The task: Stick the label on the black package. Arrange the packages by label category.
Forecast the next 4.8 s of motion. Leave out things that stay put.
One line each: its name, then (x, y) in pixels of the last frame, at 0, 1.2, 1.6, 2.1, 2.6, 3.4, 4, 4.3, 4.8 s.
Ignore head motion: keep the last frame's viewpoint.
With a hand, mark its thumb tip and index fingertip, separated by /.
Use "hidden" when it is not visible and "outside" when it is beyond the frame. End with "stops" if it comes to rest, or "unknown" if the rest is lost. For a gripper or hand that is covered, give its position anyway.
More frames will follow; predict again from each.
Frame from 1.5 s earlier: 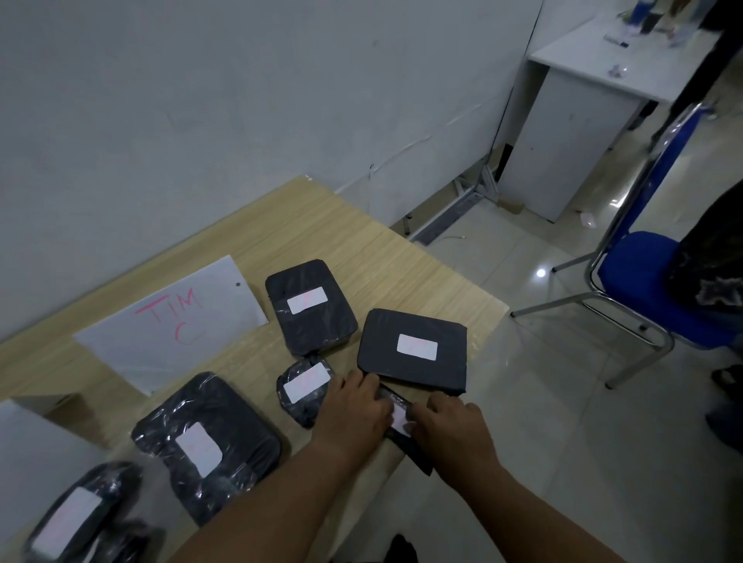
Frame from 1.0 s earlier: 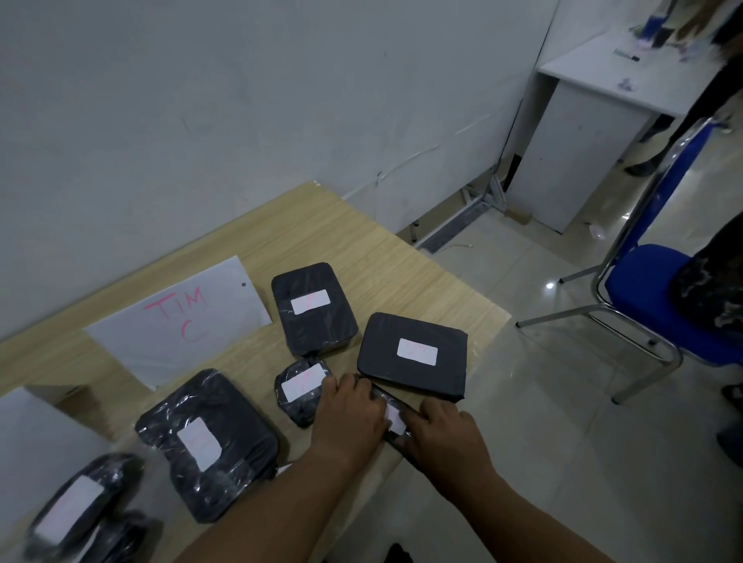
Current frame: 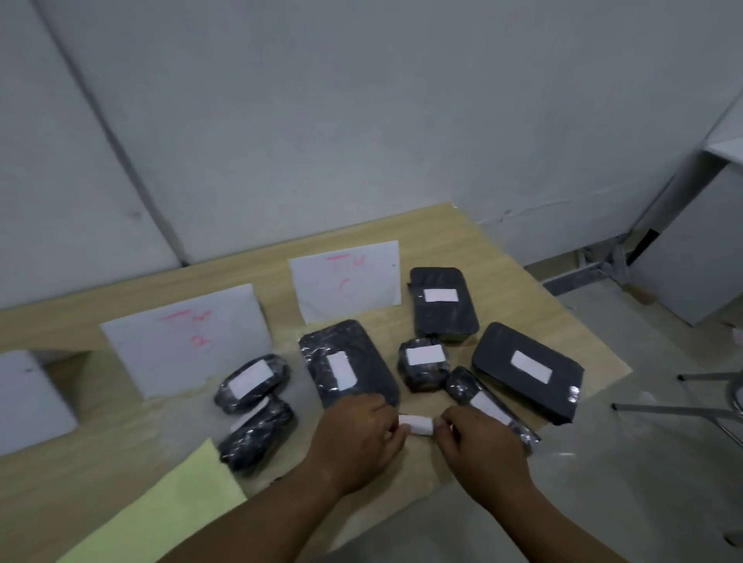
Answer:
large glossy black wrapped package: (348, 368) (353, 374) (345, 393) (268, 362) (74, 303) (28, 309) (46, 325) (47, 324) outside
left hand: (404, 425)/(385, 436) (325, 353)/(321, 330) (291, 355)/(295, 338) (175, 363)/(176, 345) outside outside outside outside outside
right hand: (440, 423)/(446, 436) (354, 407)/(353, 437) (366, 436)/(369, 465) (304, 382)/(303, 405) (101, 287)/(116, 290) (12, 297)/(26, 288) (16, 323)/(23, 320) outside/(31, 305) outside

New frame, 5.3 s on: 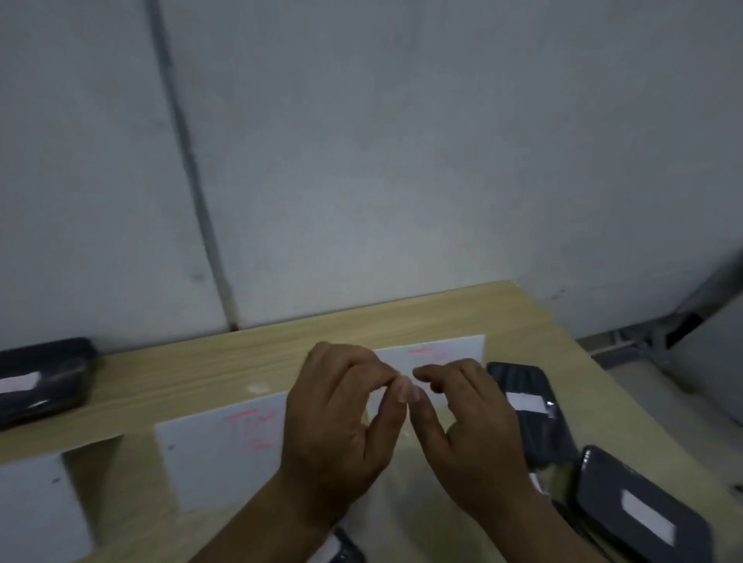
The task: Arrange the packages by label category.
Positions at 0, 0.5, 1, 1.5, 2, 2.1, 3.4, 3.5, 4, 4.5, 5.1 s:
flat black box package with crosswise label: (532, 409) (532, 409) (529, 408) (540, 394) (564, 383) (540, 364) (244, 343) (245, 346) (246, 345) (239, 336) (238, 336)
left hand: (402, 374)/(394, 375) (576, 393)/(559, 401) (521, 399)/(506, 381) (528, 394)/(520, 397) (531, 348)/(532, 352) (499, 340)/(503, 344) (172, 359)/(178, 367) (174, 364)/(181, 369) (177, 360)/(183, 360) (176, 326)/(174, 334) (526, 436)/(519, 422)
right hand: (415, 382)/(414, 371) (583, 466)/(579, 466) (574, 418)/(574, 414) (597, 414)/(591, 416) (661, 363)/(648, 354) (641, 353)/(637, 345) (280, 326)/(278, 321) (282, 334)/(276, 326) (287, 332)/(282, 334) (270, 311)/(282, 302) (549, 423)/(541, 461)

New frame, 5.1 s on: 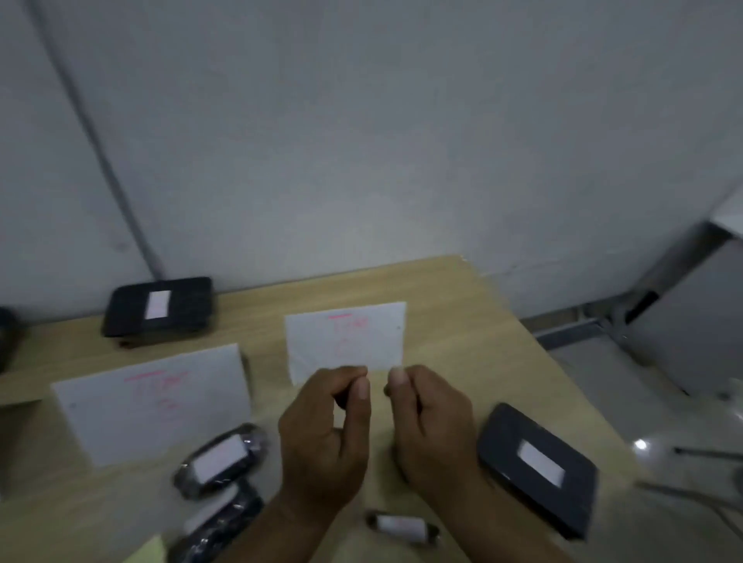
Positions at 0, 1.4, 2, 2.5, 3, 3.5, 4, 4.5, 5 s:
flat matte black box package: (539, 467) (565, 447) (398, 254) (323, 268) (323, 280) (330, 286) stops
small round black package: (426, 446) (426, 446) (426, 446) (426, 446) (426, 446) (426, 446) (426, 446) (428, 450) (401, 391)
left hand: (357, 376)/(367, 367) (528, 469)/(519, 413) (371, 283)/(353, 251) (302, 290)/(292, 276) (293, 303)/(294, 298) (324, 246)/(316, 232) (418, 386)/(415, 390) (406, 432)/(391, 414) (382, 391)/(378, 406)
right hand: (396, 368)/(395, 405) (579, 497)/(595, 455) (429, 283)/(436, 266) (347, 266)/(354, 280) (349, 277)/(353, 288) (358, 244)/(362, 237) (449, 379)/(468, 400) (456, 426)/(455, 418) (424, 373)/(421, 371)

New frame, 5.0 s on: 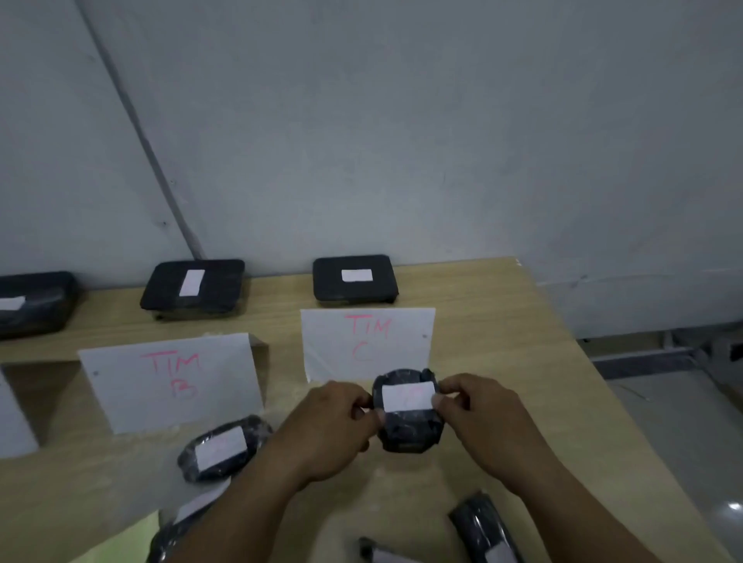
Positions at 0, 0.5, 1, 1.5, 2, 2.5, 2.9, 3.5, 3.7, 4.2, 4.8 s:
small round black package: (407, 409) (336, 239) (331, 252) (331, 258) stops
long black wrapped package: (488, 536) (488, 536) (488, 536) (488, 536) (488, 536) (488, 536) (482, 549) (474, 516) (422, 472) (152, 431) outside
left hand: (382, 407)/(377, 422) (310, 237)/(307, 251) (314, 253)/(308, 260) (316, 263)/(309, 262) (336, 221)/(339, 223) (517, 515)/(516, 504) (501, 526)/(494, 494) (462, 503)/(452, 494) (376, 476)/(372, 481) outside outside
right hand: (436, 393)/(433, 390) (356, 229)/(357, 227) (349, 251)/(340, 260) (350, 258)/(339, 266) (407, 250)/(402, 261) (570, 519)/(569, 540) outside outside (512, 533)/(517, 509) (182, 444)/(180, 437) outside

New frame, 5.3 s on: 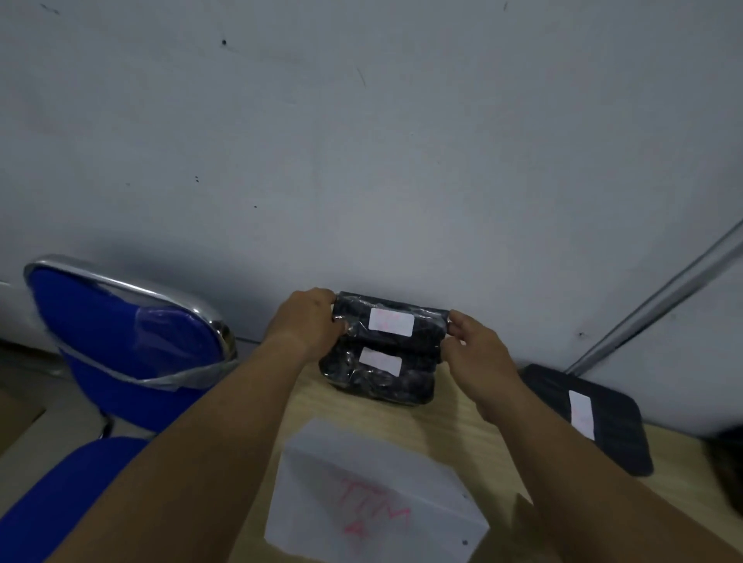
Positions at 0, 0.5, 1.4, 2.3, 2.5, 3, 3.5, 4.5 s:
small rectangular black package: outside outside outside outside outside outside (738, 547) (549, 376)
left hand: (345, 322)/(338, 306) (349, 327)/(338, 317) outside outside outside outside (721, 555)/outside (534, 371)/(523, 379)
right hand: (446, 340)/(440, 310) (442, 343)/(432, 326) outside outside outside outside outside outside

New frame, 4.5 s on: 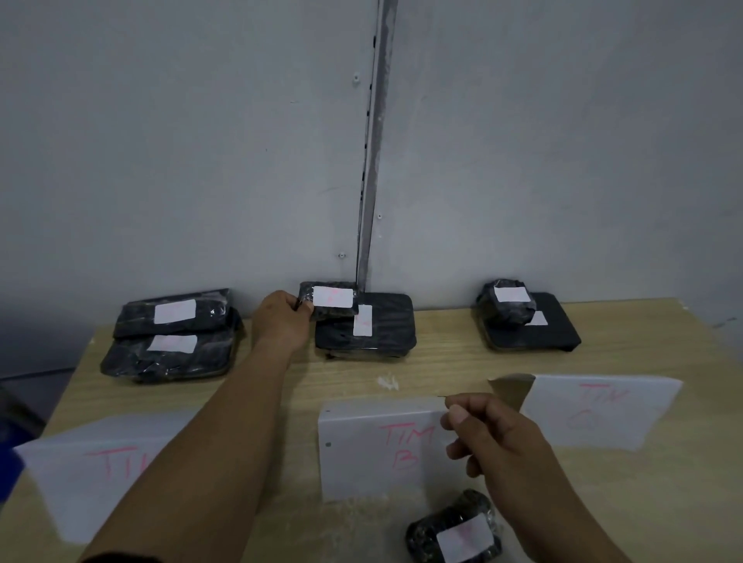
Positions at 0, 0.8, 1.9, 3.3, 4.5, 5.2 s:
small rectangular black package: (329, 300) (336, 297) (352, 313) (345, 294) (339, 300) (339, 300)
small oval black package: (455, 534) (455, 534) (460, 533) (417, 317) (392, 309) (395, 310)
left hand: (307, 300)/(301, 310) (311, 282)/(291, 281) outside/(419, 525) (339, 316)/(333, 274) (361, 308)/(326, 305) (360, 307)/(320, 306)
right hand: (453, 409)/(443, 410) (482, 433)/(471, 433) (501, 540)/(482, 481) (417, 348)/(435, 320) (372, 332)/(413, 314) (382, 332)/(407, 287)

